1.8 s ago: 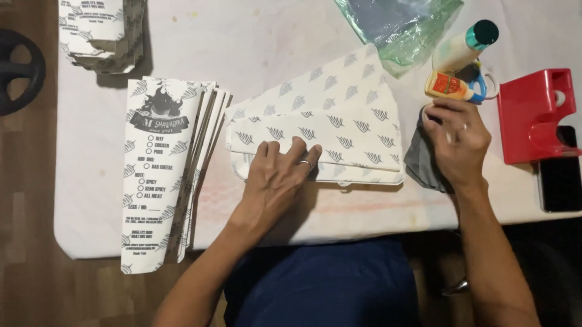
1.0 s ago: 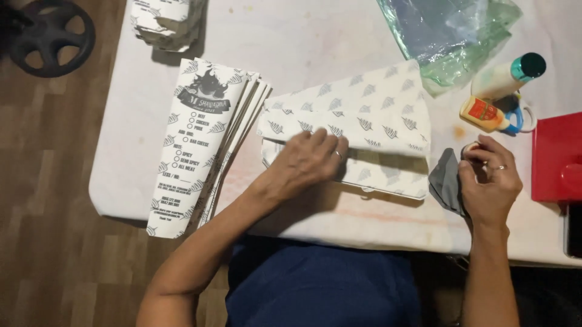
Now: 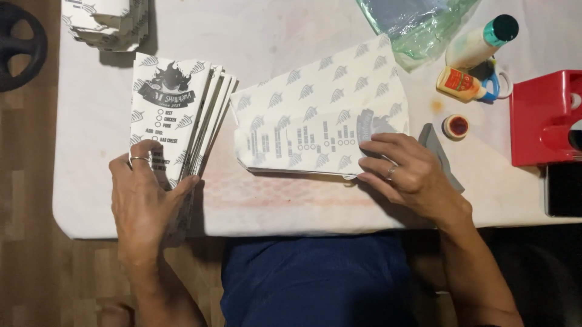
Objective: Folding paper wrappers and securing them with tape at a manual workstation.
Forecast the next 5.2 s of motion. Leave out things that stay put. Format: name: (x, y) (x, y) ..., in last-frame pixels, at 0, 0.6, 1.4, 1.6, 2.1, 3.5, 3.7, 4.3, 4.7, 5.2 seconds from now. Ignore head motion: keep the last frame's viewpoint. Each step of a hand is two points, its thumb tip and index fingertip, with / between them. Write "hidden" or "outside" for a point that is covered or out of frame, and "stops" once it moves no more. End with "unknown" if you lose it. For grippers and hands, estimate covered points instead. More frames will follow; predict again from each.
left hand: (195, 180)/(156, 147) (310, 168)/(309, 158) (309, 169)/(311, 162) (308, 168)/(309, 162) (307, 167)/(307, 162) (309, 165)/(306, 163) (308, 163)/(307, 161) (308, 163)/(307, 162) (307, 161)/(307, 159) (305, 159)/(305, 160)
right hand: (359, 174)/(364, 162) (355, 174)/(357, 164) (354, 174)/(356, 165) (354, 173)/(355, 165) (356, 172)/(354, 165) (357, 170)/(359, 168) (357, 169)/(359, 168) (356, 168)/(357, 166) (350, 166)/(354, 162) (343, 167)/(348, 161)

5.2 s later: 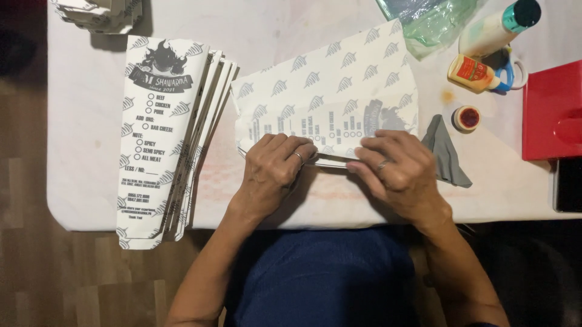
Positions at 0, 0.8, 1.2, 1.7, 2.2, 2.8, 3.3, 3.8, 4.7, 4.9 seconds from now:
small round white cap with red inside: (466, 119) (466, 119) (466, 119) (466, 119) (466, 119) (466, 119) (466, 119) (466, 119) (394, 159) (401, 159)
left hand: (312, 150)/(312, 151) (263, 149)/(253, 149) (261, 141)/(247, 146) (261, 139)/(246, 146) (279, 156)/(281, 147) (318, 201)/(320, 150) (319, 205)/(323, 153) (319, 202)/(324, 151) (316, 199)/(322, 151) (317, 197)/(324, 149)
right hand: (352, 159)/(357, 153) (319, 158)/(323, 159) (322, 148)/(325, 146) (324, 146)/(322, 143) (331, 151)/(337, 147) (352, 152)/(357, 146) (376, 150)/(384, 153) (405, 148)/(412, 151) (386, 174)/(392, 161) (392, 171)/(396, 160)

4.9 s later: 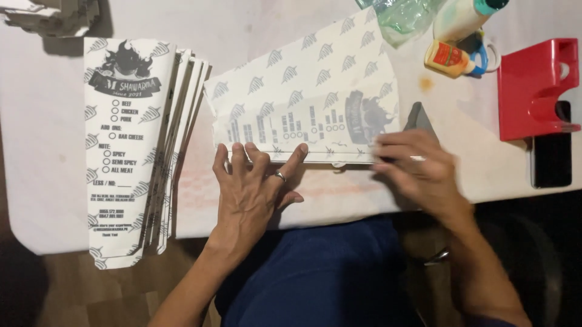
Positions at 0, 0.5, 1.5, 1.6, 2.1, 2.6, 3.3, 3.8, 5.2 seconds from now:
printed shawarma paper wrapper: (307, 98) (305, 100) (297, 104) (297, 105) (298, 103) (297, 105) (300, 96) (294, 95) (309, 123)
small round white cap with red inside: (382, 152) (390, 152) (263, 148) (264, 149) (208, 145) (198, 160) (202, 164) stops
left hand: (301, 196)/(303, 147) (300, 202)/(302, 147) (290, 179)/(268, 144) (286, 164)/(268, 144) (219, 149)/(209, 141) (206, 154)/(197, 149) (287, 176)/(287, 161) (311, 171)/(291, 135) (258, 131)/(261, 130)
right hand: (373, 164)/(377, 153) (377, 163)/(386, 152) (285, 167)/(291, 148) (303, 162)/(307, 155) (308, 156)/(310, 153) (308, 156)/(312, 152) (305, 141)/(309, 141) (298, 20)/(301, 16) (314, 142)/(313, 142)

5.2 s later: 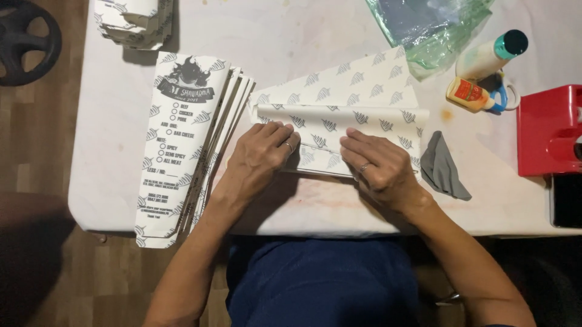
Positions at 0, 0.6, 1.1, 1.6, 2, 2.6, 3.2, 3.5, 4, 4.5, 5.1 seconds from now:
small round white cap with red inside: (237, 164) (237, 164) (237, 164) (237, 164) (237, 164) (312, 118) (395, 114) (329, 107) (402, 105) (418, 162) (253, 114)
left hand: (292, 140)/(294, 139) (294, 142)/(299, 140) (309, 149)/(311, 144) (317, 162)/(320, 142) (343, 190)/(340, 145) (340, 200)/(333, 150) (341, 201)/(341, 147) (340, 201)/(340, 146) (344, 198)/(340, 143) (346, 198)/(342, 144) (343, 200)/(334, 164)
right hand: (342, 153)/(341, 153) (376, 158)/(377, 160) (377, 158)/(379, 160) (387, 164)/(387, 160) (298, 158)/(292, 147) (301, 125)/(297, 115) (390, 126)/(385, 113) (324, 116)/(316, 103) (394, 115)/(395, 97) (411, 174)/(414, 158) (247, 126)/(246, 116)

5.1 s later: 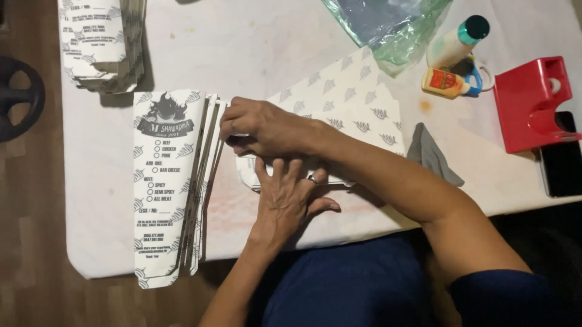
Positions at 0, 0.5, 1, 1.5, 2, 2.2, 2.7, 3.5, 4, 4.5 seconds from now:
printed shawarma paper wrapper: (327, 144) (324, 144) (270, 122) (170, 192) (167, 189) stops
printed shawarma paper wrapper: (332, 94) (332, 94) (332, 94) (332, 94) (332, 94) (332, 94) (322, 129) stops
small round white cap with red inside: (235, 138) (439, 123) stops
left hand: (336, 208)/(322, 173) (302, 173)/(312, 157) (239, 148)/(240, 130) (208, 224)/(149, 205) (212, 212)/(148, 191) (269, 190)/(245, 173) (300, 183)/(299, 169) (303, 184)/(298, 171) (299, 176)/(296, 168) (301, 183)/(296, 175)
right hand: (231, 151)/(228, 142) (431, 124)/(438, 116) (439, 130)/(446, 118) (381, 181)/(383, 170) (373, 180)/(374, 170) (373, 179)/(372, 170) (374, 177)/(369, 170) (376, 176)/(369, 171) (365, 179)/(370, 169) (368, 170)/(370, 172)

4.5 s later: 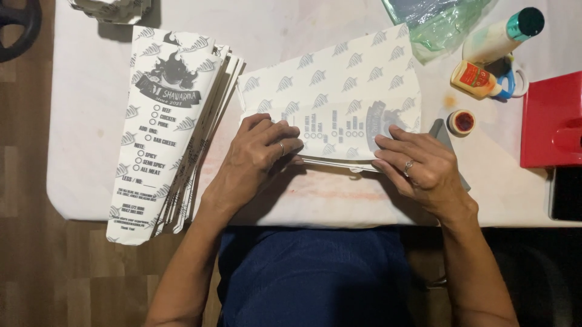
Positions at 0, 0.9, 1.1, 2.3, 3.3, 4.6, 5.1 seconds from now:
left hand: (302, 157)/(299, 148) (301, 146)/(300, 144) (302, 150)/(302, 140) (269, 145)/(261, 146) (267, 134)/(253, 141) (315, 197)/(320, 150) (314, 193)/(318, 148)
right hand: (376, 156)/(377, 158) (369, 164)/(374, 159) (374, 155)/(376, 156) (319, 154)/(324, 157) (324, 144)/(324, 141) (357, 150)/(371, 150) (382, 148)/(392, 152)

